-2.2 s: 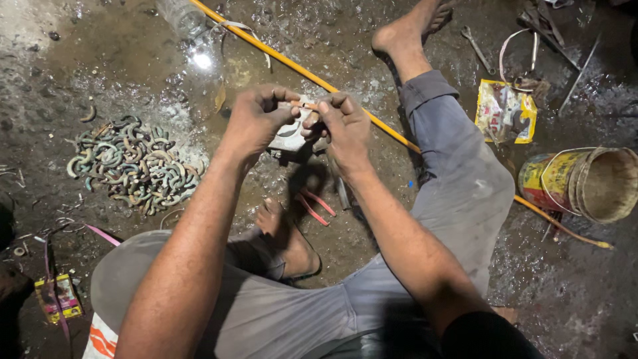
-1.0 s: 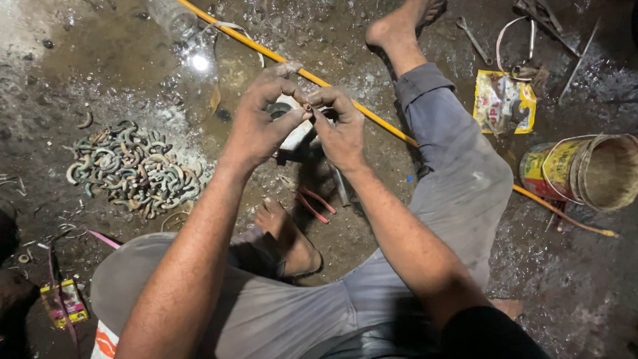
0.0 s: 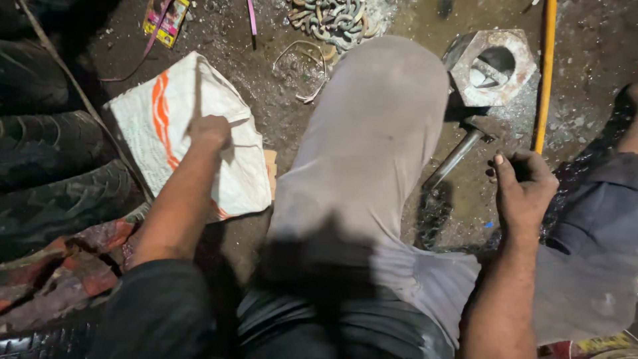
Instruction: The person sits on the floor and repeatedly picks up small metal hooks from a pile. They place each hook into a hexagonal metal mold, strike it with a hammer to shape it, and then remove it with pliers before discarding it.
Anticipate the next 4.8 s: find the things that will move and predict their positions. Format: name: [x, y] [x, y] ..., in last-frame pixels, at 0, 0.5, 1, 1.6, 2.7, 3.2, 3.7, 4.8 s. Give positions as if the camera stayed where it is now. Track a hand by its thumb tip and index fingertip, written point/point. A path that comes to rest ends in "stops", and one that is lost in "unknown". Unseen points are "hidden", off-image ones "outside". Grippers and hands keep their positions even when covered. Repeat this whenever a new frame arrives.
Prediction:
metal hammer: [463, 148] [463, 148] [463, 148] [463, 148] [463, 148] [463, 148] [463, 148] [485, 154]
small copper hook piece: [330, 53] [330, 53] [330, 53] [330, 53] [346, 65] [404, 66] hidden outside
left hand: [223, 138]/[220, 133] [201, 120]/[201, 122] [246, 117]/[243, 108] [365, 80]/[361, 74] [341, 77]/[338, 69] [362, 64]/[369, 58] outside [524, 111]/[535, 102]
right hand: [500, 159]/[507, 159] [500, 158]/[507, 158] [507, 169]/[511, 165] [502, 186]/[510, 176] [492, 185]/[497, 179] [496, 170]/[502, 169] [518, 158]/[525, 154] [471, 174]/[481, 179]

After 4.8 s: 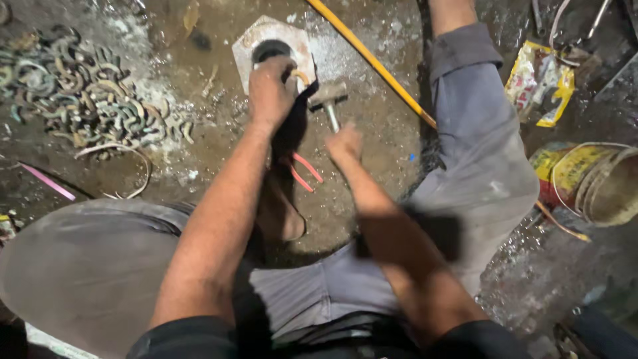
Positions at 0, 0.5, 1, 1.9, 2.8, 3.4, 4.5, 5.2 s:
metal hammer: [330, 106] [356, 79] [407, 78] [358, 63] [316, 82] [316, 82] [320, 75] [320, 74]
small copper hook piece: [300, 76] [293, 73] [293, 74] [295, 79] [289, 73] [264, 64] hidden [294, 75]
left hand: [291, 76]/[291, 63] [291, 74]/[286, 63] [290, 74]/[286, 64] [290, 74]/[291, 65] [285, 71]/[289, 58] [264, 65]/[271, 47] [297, 75]/[292, 62] [294, 79]/[292, 64]
right hand: [331, 133]/[344, 127] [338, 104]/[339, 113] [372, 101]/[361, 107] [344, 90]/[344, 109] [317, 98]/[325, 98] [307, 97]/[318, 103] [312, 100]/[328, 109] [312, 101]/[326, 112]

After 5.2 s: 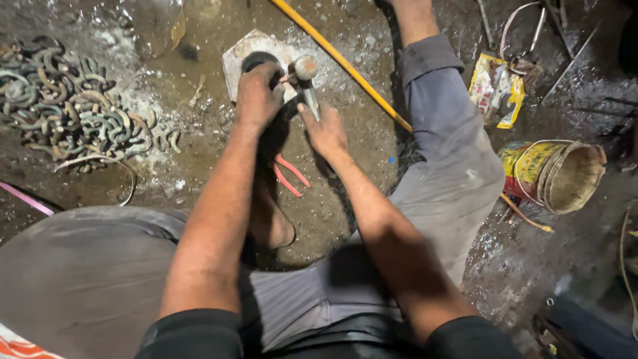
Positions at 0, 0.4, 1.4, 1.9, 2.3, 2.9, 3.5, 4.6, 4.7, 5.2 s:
metal hammer: [306, 81] [309, 76] [305, 81] [302, 86] [331, 55] [328, 54] [314, 84] [326, 94] [328, 91] [323, 76]
small copper hook piece: [284, 79] [288, 76] hidden hidden [289, 78] [289, 73] stops
left hand: [281, 86]/[279, 72] [282, 80]/[279, 69] [280, 81]/[279, 68] [280, 80]/[278, 71] [280, 81]/[276, 73] [279, 79]/[277, 67] [285, 70]/[277, 66] [282, 77]/[284, 73] [281, 77]/[284, 72] [289, 85]/[282, 71]
right hand: [300, 107]/[313, 117] [305, 104]/[317, 107] [299, 108]/[311, 110] [307, 104]/[319, 103] [318, 97]/[325, 96] [319, 93]/[329, 96] [307, 105]/[314, 119] [314, 111]/[316, 128] [315, 108]/[317, 126] [309, 104]/[316, 118]

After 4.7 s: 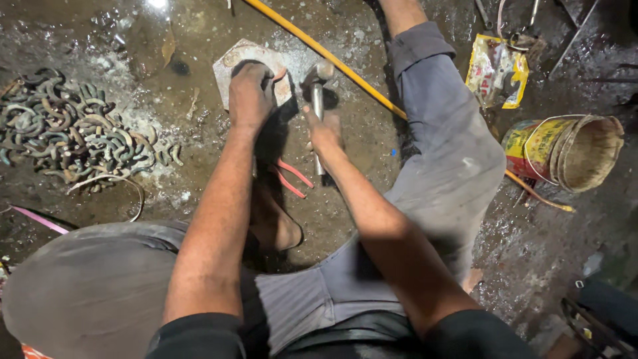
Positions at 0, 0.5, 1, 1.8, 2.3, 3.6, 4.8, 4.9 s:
metal hammer: [317, 88] [308, 73] [295, 79] [288, 85] [283, 84] [318, 57] [292, 84] [294, 80]
right hand: [306, 106]/[310, 124] [298, 103]/[308, 116] [292, 109]/[305, 114] [289, 107]/[304, 104] [287, 99]/[304, 96] [311, 93]/[321, 98] [291, 109]/[306, 116] [289, 107]/[305, 115]

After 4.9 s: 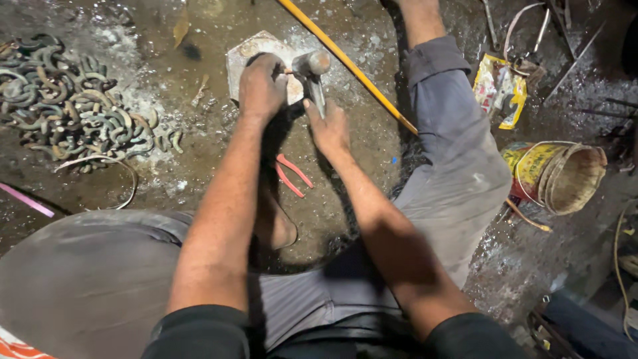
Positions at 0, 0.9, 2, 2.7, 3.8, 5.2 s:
metal hammer: [313, 76] [333, 57] [339, 55] [338, 63] [296, 133] [296, 133]
small copper hook piece: [288, 71] [296, 72] [291, 65] [293, 67] [313, 107] [267, 87]
left hand: [282, 75]/[279, 69] [283, 74]/[280, 68] [278, 74]/[277, 67] [285, 74]/[280, 69] [311, 117]/[306, 114] unknown
right hand: [304, 102]/[317, 112] [316, 90]/[323, 91] [319, 91]/[329, 99] [320, 97]/[330, 100] [323, 120]/[326, 117] [267, 88]/[275, 84]

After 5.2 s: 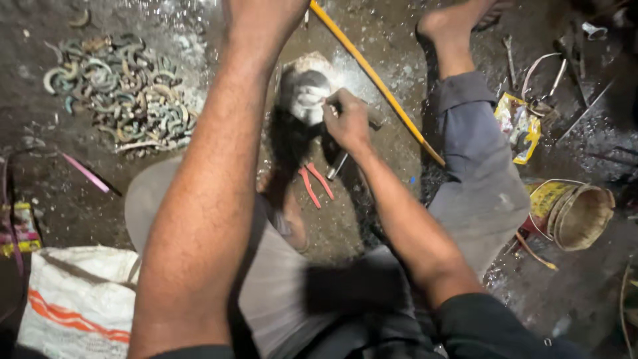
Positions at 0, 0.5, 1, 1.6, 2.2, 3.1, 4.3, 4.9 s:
small copper hook piece: [325, 102] [333, 100] [322, 102] [388, 69] [335, 89] [325, 98] [369, 53] hidden
right hand: [325, 103]/[333, 101] [332, 102]/[337, 101] [325, 112]/[333, 115] [391, 81]/[399, 76] [335, 87]/[340, 89] [330, 99]/[335, 106] [364, 78]/[378, 71] [354, 66]/[360, 71]

